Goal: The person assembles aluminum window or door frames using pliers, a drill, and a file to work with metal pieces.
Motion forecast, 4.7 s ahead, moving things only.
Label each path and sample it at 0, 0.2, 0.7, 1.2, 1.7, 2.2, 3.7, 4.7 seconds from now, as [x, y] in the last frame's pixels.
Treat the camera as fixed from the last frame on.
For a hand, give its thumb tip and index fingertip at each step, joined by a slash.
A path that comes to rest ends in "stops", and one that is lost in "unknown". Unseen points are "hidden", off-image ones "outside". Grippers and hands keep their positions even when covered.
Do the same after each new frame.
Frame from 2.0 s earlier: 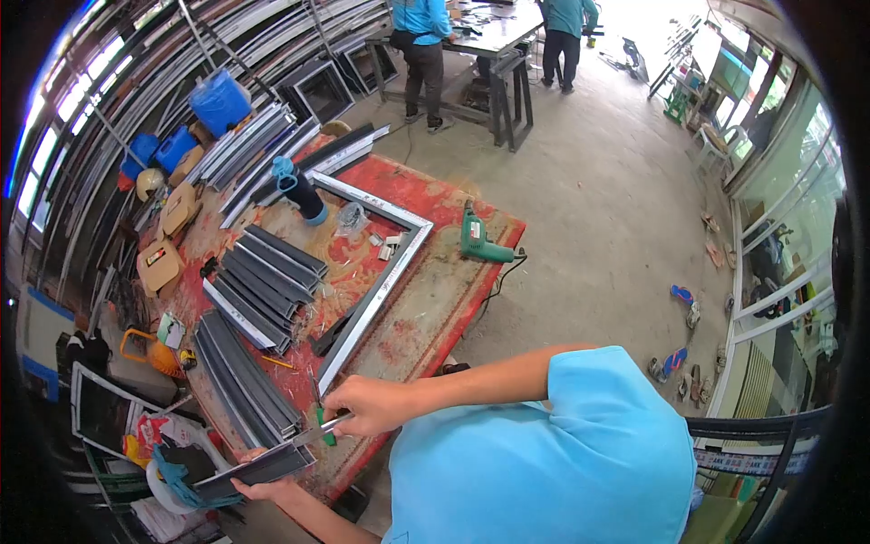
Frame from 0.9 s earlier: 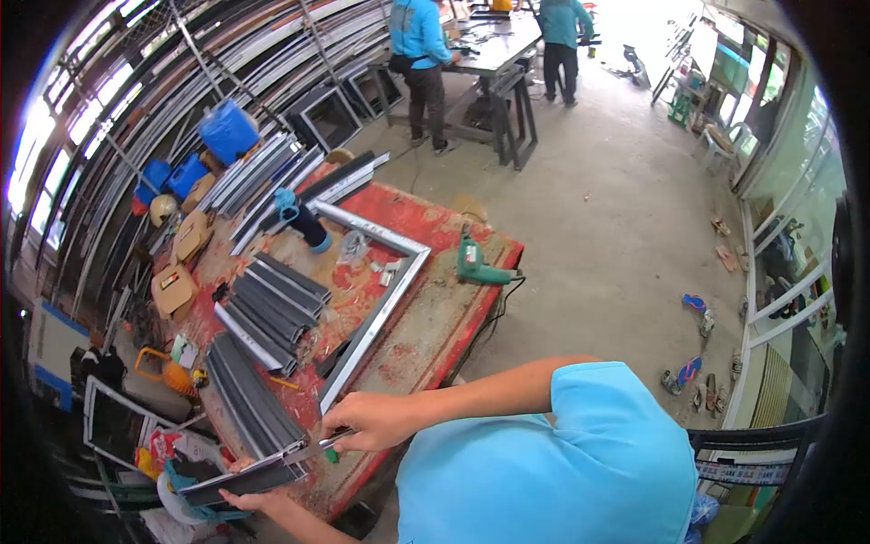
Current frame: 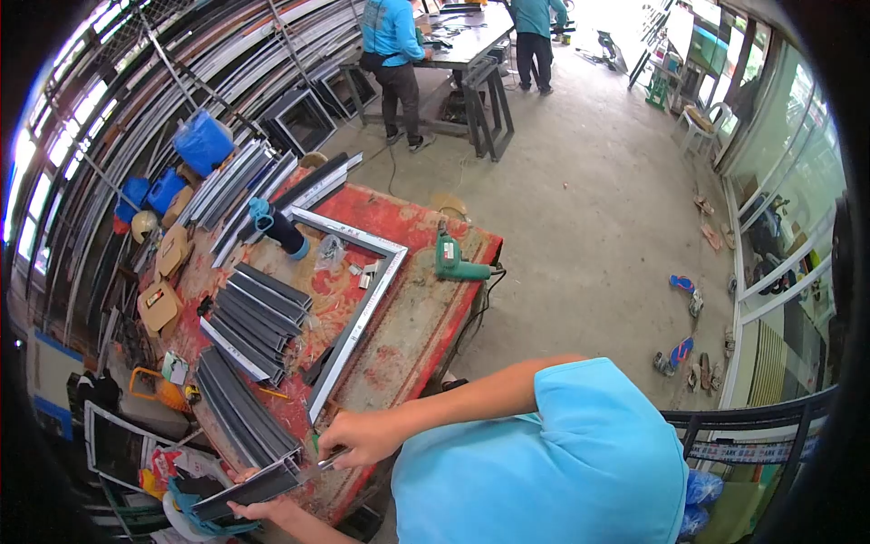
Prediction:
dark gray aluminum profile: [249, 491] [254, 483] [242, 492] [275, 510] [244, 495] [261, 496] [268, 486] outside
flat metal file: [318, 468] [323, 463] [309, 324] [562, 178] [536, 186] [322, 415] [300, 463] [305, 507]
left hand: [228, 497]/[230, 468] [233, 489]/[236, 460] [217, 495]/[219, 468] [215, 504]/[218, 479] [220, 496]/[224, 474] [235, 503]/[238, 478] [240, 493]/[241, 464] outside/[254, 533]
right hand: [341, 469]/[329, 462] [335, 470]/[319, 462] [347, 351]/[348, 336] [548, 200]/[556, 214] [530, 200]/[534, 196] [353, 437]/[344, 430] [322, 464]/[322, 456] [341, 496]/[323, 485]

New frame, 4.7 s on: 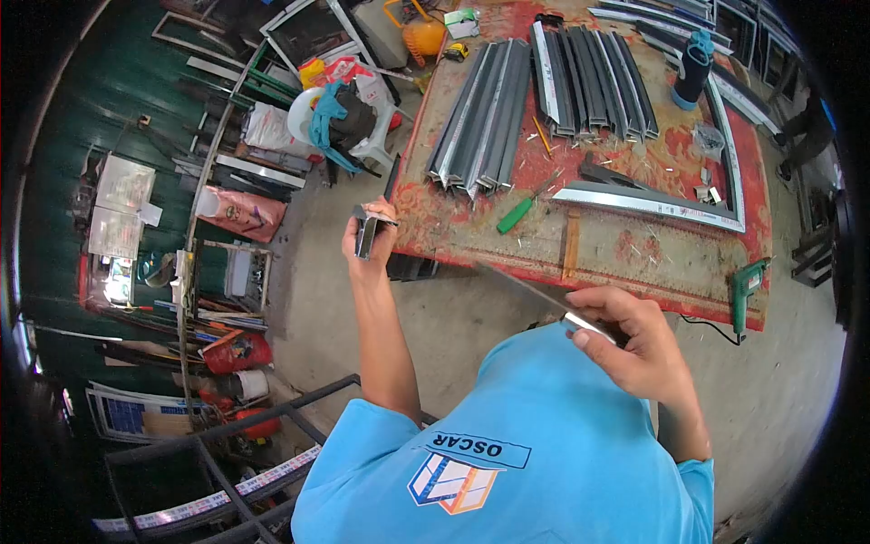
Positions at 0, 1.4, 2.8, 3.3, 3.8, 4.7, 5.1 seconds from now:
dark gray aluminum profile: [370, 231] [366, 224] [384, 175] [399, 165] [400, 160] [402, 145] [383, 174]
flat metal file: [544, 298] [666, 186] [666, 131] stops
left hand: [357, 212]/[376, 197] [396, 258]/[390, 255] [441, 190]/[434, 177] [445, 182]/[446, 169] [451, 184]/[442, 170] [400, 168]/[427, 154] [445, 182]/[424, 169]
right hand: [582, 337]/[577, 300] [672, 210]/[668, 191] [764, 182]/[770, 181] [768, 204]/[778, 199] [770, 207]/[778, 201] [784, 247]/[789, 251] [767, 254]/[773, 252]

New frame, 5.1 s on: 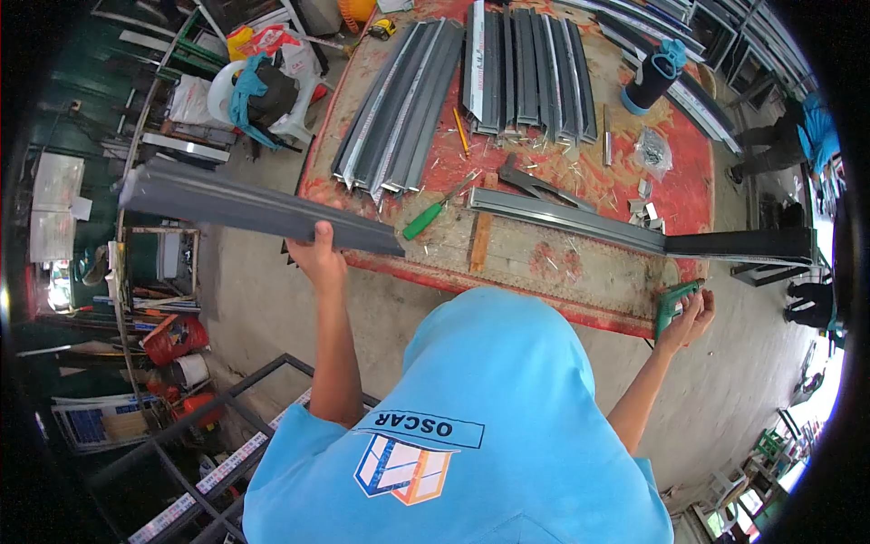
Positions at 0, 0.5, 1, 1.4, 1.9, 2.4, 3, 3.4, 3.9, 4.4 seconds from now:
dark gray aluminum profile: [265, 214] [347, 212] [350, 103] [395, 107] [424, 203] [446, 35] [404, 141] [332, 144] [383, 112] [407, 135]
left hand: [329, 220]/[311, 198] [408, 244]/[381, 209] [364, 158]/[361, 123] [388, 142]/[409, 127] [431, 221]/[458, 198] [476, 155]/[457, 83] [491, 203]/[488, 162] [440, 184]/[435, 150] [469, 182]/[471, 153] [484, 198]/[487, 173]
right hand: [699, 296]/[706, 291] [642, 259]/[655, 242] [562, 263]/[565, 243] [569, 242]/[571, 217] [511, 233]/[513, 199] [542, 162]/[541, 115] [520, 207]/[521, 156] [567, 227]/[555, 197] [571, 231]/[562, 199] [575, 232]/[565, 200]

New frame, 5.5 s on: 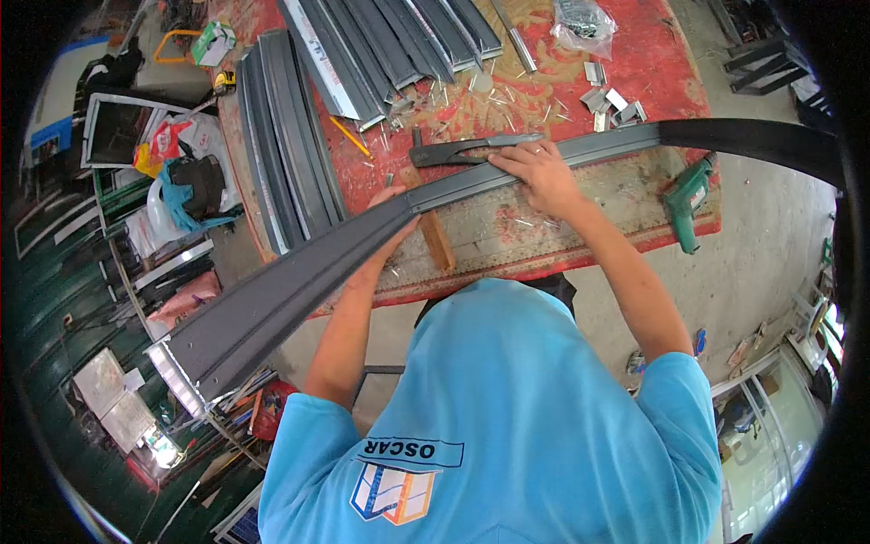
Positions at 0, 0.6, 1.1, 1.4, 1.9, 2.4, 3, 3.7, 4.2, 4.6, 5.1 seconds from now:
dark gray aluminum profile: [292, 286] [293, 304] [312, 316] [324, 323] [346, 324] [521, 249] [402, 262] [554, 208] [302, 272] [291, 310] [296, 316]
L-shaped aluminum frame section: [582, 150] [578, 149] [575, 150] [573, 149] [554, 153] hidden hidden hidden [574, 155] stops
left hand: [420, 217]/[403, 188] [418, 212]/[404, 188] [420, 213]/[404, 188] [421, 208]/[403, 198] [418, 209]/[408, 191] [387, 228]/[367, 189] [386, 255]/[342, 212] [402, 224]/[382, 204] [422, 219]/[405, 194] stops
right hand: [526, 183]/[495, 157] [525, 181]/[496, 157] [523, 181]/[494, 156] [515, 190]/[490, 156] [410, 232]/[379, 195] unknown

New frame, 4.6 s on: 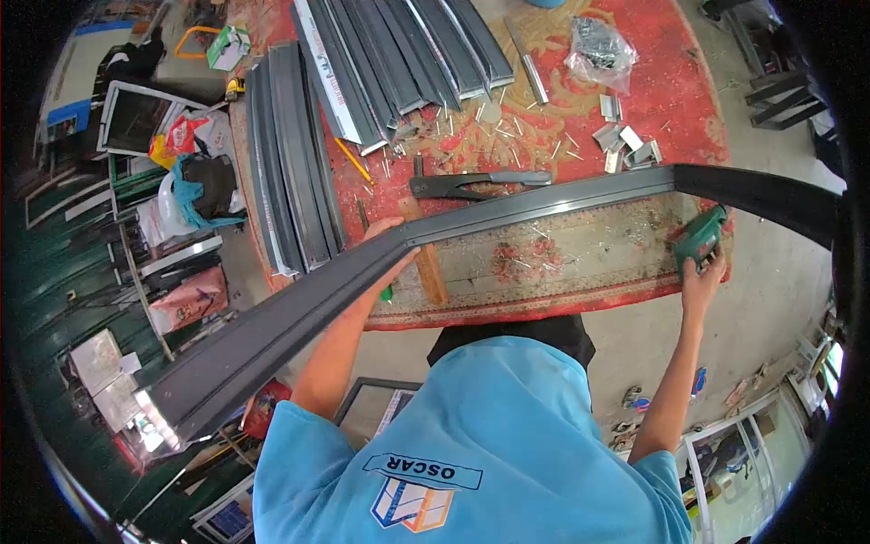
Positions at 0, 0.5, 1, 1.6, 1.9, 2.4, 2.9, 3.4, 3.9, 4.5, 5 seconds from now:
dark gray aluminum profile: [279, 330] [283, 338] [291, 339] [299, 349] [315, 353] [327, 345] [336, 343] [338, 342] [336, 338] [337, 336] [331, 342]
green electric drill: [699, 238] [695, 235] [706, 282] [507, 240] [481, 219] [477, 212] [471, 205] [470, 203] [467, 206] [464, 208] [461, 201]
right hand: [691, 259]/[716, 244] [667, 242]/[715, 239] [696, 294]/[704, 288] [531, 260]/[530, 232] [494, 223]/[498, 220] [492, 216]/[495, 218] [488, 198]/[490, 209] [486, 204]/[492, 213] [483, 220]/[485, 213] [482, 226]/[482, 208] [479, 209]/[485, 214]

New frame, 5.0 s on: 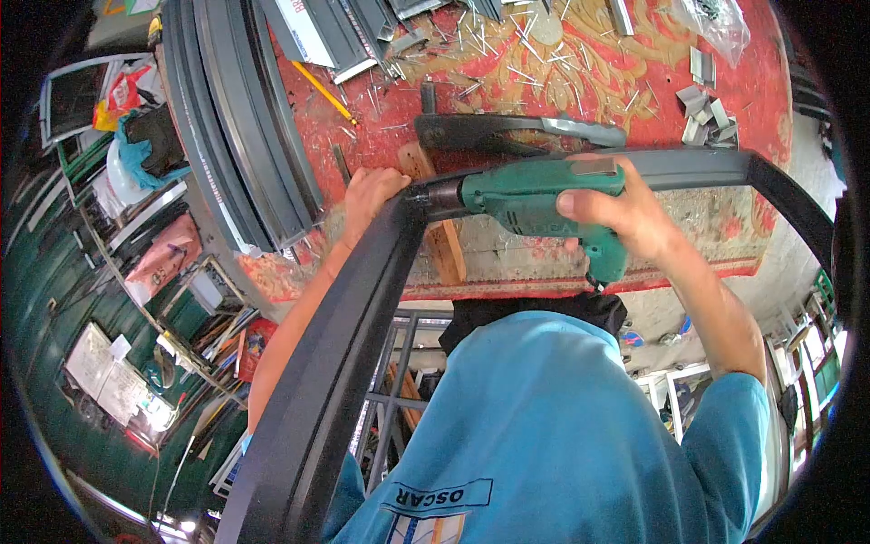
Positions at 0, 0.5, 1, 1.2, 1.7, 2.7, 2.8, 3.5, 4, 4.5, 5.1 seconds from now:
dark gray aluminum profile: [326, 360] [302, 367] [303, 369] [307, 378] [281, 414] outside outside [272, 525] [267, 541] stops
green electric drill: [537, 197] [533, 197] [534, 192] [534, 194] [634, 276] [707, 232] [714, 239] [711, 251] stops
black hand rivet pliers: [508, 133] [508, 133] [508, 133] [508, 133] [508, 133] [508, 133] [508, 133] [496, 82] [586, 306] [614, 393] [639, 379]
left hand: [416, 205]/[408, 181] [421, 208]/[395, 197] [420, 211]/[393, 198] [427, 211]/[399, 197] [422, 209]/[404, 200] [436, 227]/[411, 197] [435, 229]/[407, 199] [432, 219]/[410, 188] [391, 204]/[382, 170] [388, 99]/[376, 87] [331, 141]/[325, 134]
right hand: [558, 206]/[553, 200] [564, 200]/[551, 195] [563, 201]/[548, 198] [561, 200]/[546, 194] [680, 321]/[661, 259] [677, 257]/[733, 259] [675, 261]/[725, 252] [474, 111]/[455, 76] [559, 403]/[591, 307] [588, 410]/[601, 389] [625, 397]/[639, 367]

